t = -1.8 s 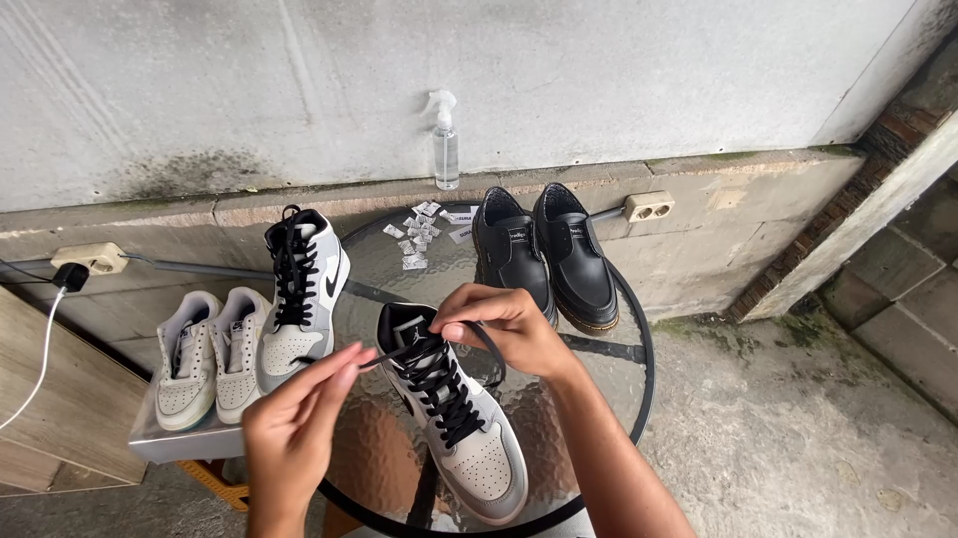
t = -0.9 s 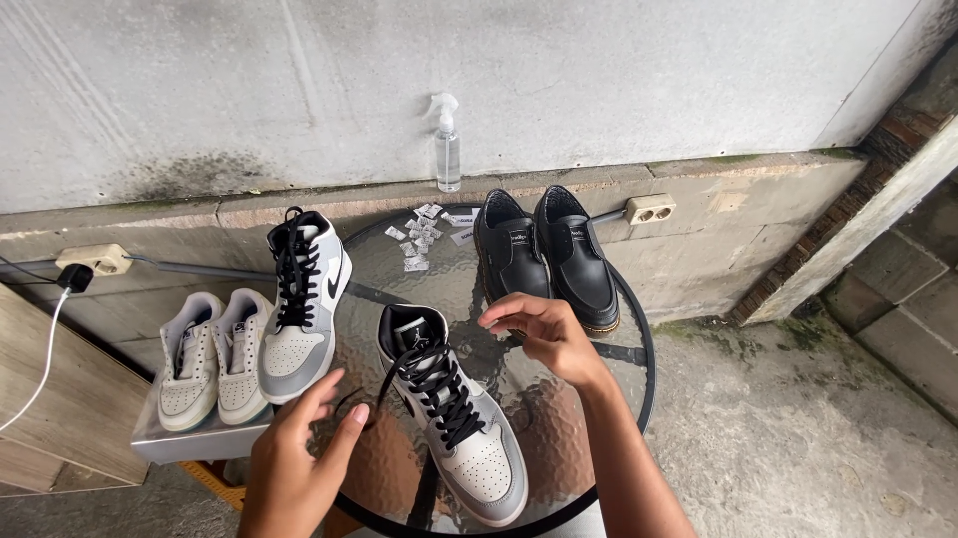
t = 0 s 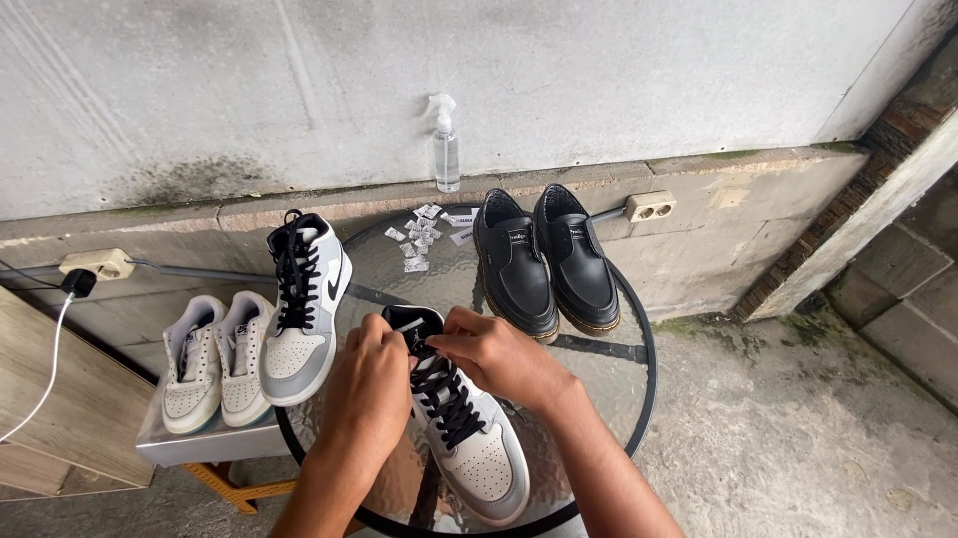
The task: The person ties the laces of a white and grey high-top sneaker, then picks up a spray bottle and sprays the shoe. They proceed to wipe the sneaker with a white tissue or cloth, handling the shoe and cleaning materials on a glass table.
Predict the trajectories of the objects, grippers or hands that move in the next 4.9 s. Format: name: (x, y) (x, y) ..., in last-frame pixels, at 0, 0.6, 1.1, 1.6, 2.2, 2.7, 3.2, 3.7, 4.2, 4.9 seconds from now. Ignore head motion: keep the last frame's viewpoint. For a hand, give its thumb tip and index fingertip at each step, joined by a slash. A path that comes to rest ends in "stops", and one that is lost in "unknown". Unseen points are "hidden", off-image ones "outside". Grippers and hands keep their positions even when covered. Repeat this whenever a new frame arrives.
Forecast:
left hand: (408, 366)/(401, 353) (384, 369)/(381, 369) (392, 342)/(388, 348) (408, 364)/(400, 369) (424, 357)/(410, 365) (406, 331)/(405, 327) (431, 310)/(421, 320) (410, 329)/(406, 340) (402, 385)/(388, 382) (426, 361)/(411, 323)
right hand: (446, 353)/(425, 342) (432, 347)/(434, 345) (453, 336)/(452, 338) (469, 344)/(468, 350) (443, 357)/(462, 348) (450, 347)/(461, 348) (440, 355)/(446, 345) (438, 352)/(443, 346) (454, 345)/(455, 346) (448, 353)/(458, 351)

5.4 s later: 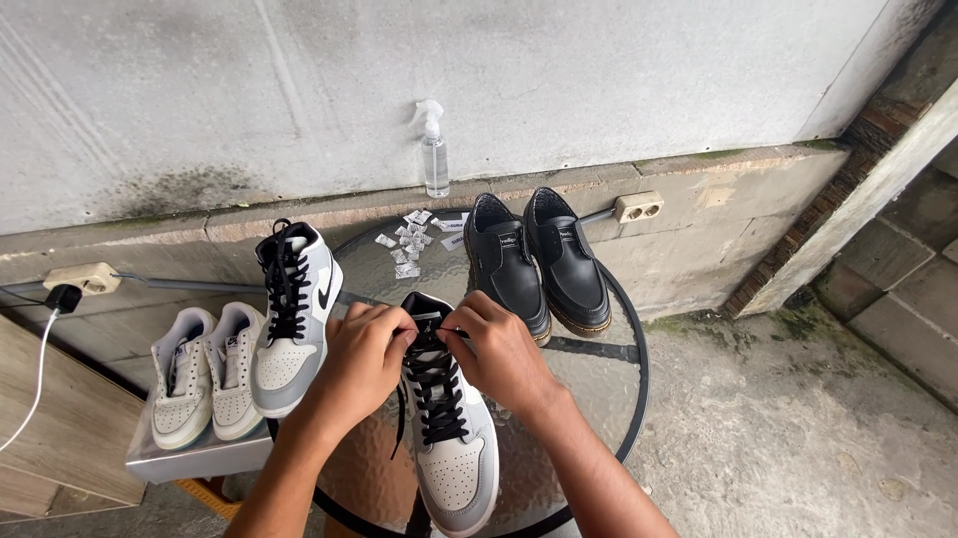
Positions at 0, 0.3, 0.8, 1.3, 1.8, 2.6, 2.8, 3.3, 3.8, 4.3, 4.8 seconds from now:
left hand: (409, 336)/(412, 337) (405, 342)/(404, 345) (395, 337)/(393, 346) (399, 328)/(419, 328) (405, 310)/(409, 332) (389, 362)/(404, 339) (402, 350)/(390, 335) (391, 335)/(424, 325) (408, 333)/(418, 332) (406, 332)/(419, 327) (397, 331)/(409, 316)
right hand: (447, 334)/(447, 330) (445, 332)/(446, 329) (448, 330)/(452, 329) (448, 317)/(459, 328) (435, 310)/(450, 332) (445, 337)/(452, 346) (448, 349)/(465, 340) (443, 329)/(442, 344) (430, 325)/(420, 328) (432, 325)/(426, 322) (436, 322)/(430, 323)

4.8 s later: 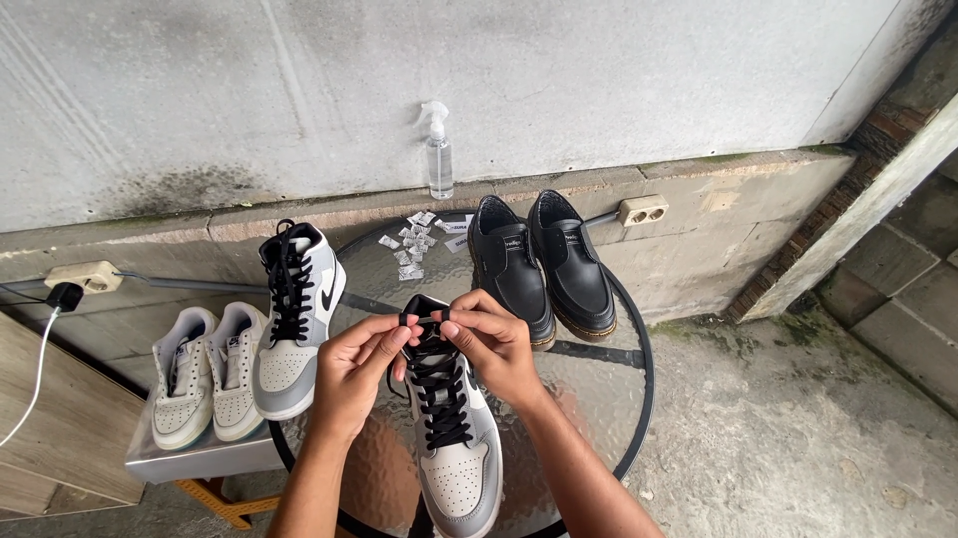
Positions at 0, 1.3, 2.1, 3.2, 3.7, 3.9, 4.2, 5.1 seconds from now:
left hand: (403, 333)/(414, 318) (428, 342)/(428, 316) (419, 341)/(425, 321) (442, 362)/(441, 347) (444, 360)/(451, 351) (432, 348)/(438, 346) (425, 338)/(439, 320) (432, 354)/(437, 342)
right hand: (442, 325)/(436, 325) (431, 347)/(424, 333) (429, 343)/(424, 334) (441, 338)/(437, 330) (447, 332)/(443, 327) (446, 332)/(443, 328) (447, 341)/(442, 338) (447, 346)/(439, 347)

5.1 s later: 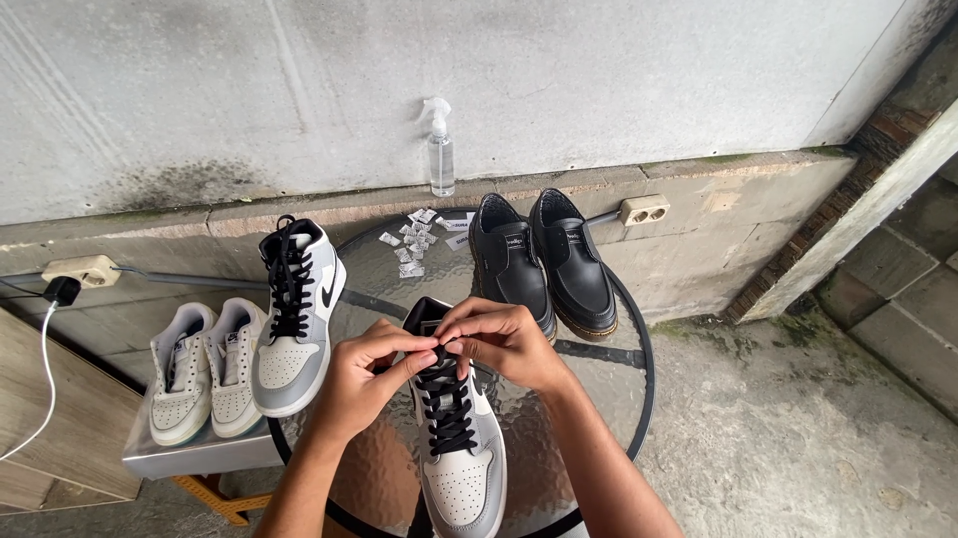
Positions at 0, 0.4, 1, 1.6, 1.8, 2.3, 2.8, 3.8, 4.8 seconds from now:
left hand: (433, 353)/(438, 341) (442, 364)/(431, 347) (427, 339)/(430, 319) (419, 337)/(431, 310) (422, 335)/(432, 310) (415, 349)/(427, 324) (409, 345)/(410, 329) (400, 321)/(408, 309) (401, 386)/(403, 366)
right hand: (448, 346)/(440, 346) (448, 348)/(435, 342) (442, 332)/(431, 323) (435, 339)/(429, 328) (432, 336)/(424, 326) (439, 341)/(430, 335) (460, 343)/(452, 334) (470, 365)/(465, 351) (476, 334)/(472, 321)

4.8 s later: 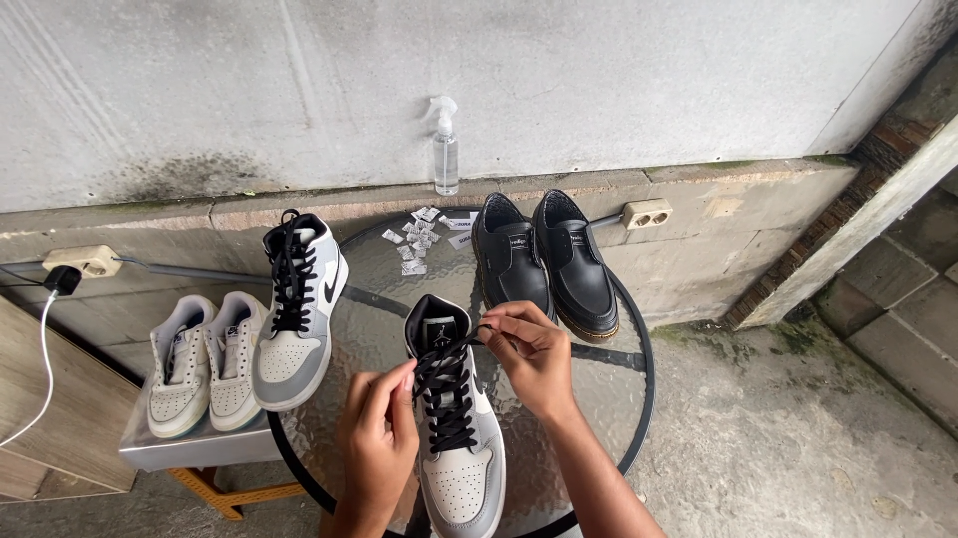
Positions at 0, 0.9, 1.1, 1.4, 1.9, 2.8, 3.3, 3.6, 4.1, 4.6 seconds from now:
left hand: (407, 383)/(410, 363) (411, 371)/(408, 354) (408, 344)/(407, 325) (397, 338)/(406, 328) (381, 346)/(392, 345) (440, 353)/(446, 339) (442, 353)/(442, 340) (402, 305)/(408, 301) (409, 328)/(417, 319) (386, 338)/(392, 331)
right hand: (482, 333)/(478, 320) (464, 322)/(456, 311) (463, 318)/(458, 308) (483, 316)/(479, 310) (490, 313)/(489, 304) (452, 358)/(464, 367) (481, 361)/(485, 378) (489, 327)/(490, 320) (477, 328)/(478, 315) (485, 323)/(487, 317)

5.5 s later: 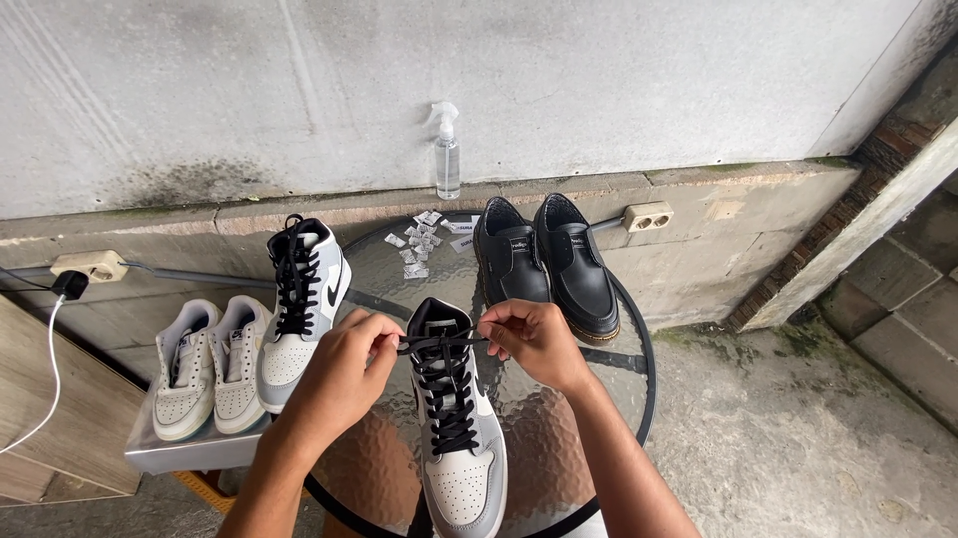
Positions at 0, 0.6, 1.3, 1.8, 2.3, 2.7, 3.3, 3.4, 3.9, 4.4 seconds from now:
left hand: (392, 342)/(398, 344) (373, 349)/(382, 352) (368, 359)/(375, 359) (381, 377)/(388, 372) (376, 387)/(385, 384) (385, 387)/(393, 379) (378, 388)/(388, 364) (385, 391)/(380, 361) (439, 393)/(410, 349) (443, 364)/(436, 369)
right hand: (485, 330)/(479, 327) (487, 331)/(487, 332) (492, 333)/(491, 334) (493, 344)/(492, 342) (490, 359)/(490, 354) (493, 364)/(493, 359) (480, 391)/(485, 338) (465, 404)/(479, 352) (474, 379)/(475, 367) (472, 382)/(472, 376)

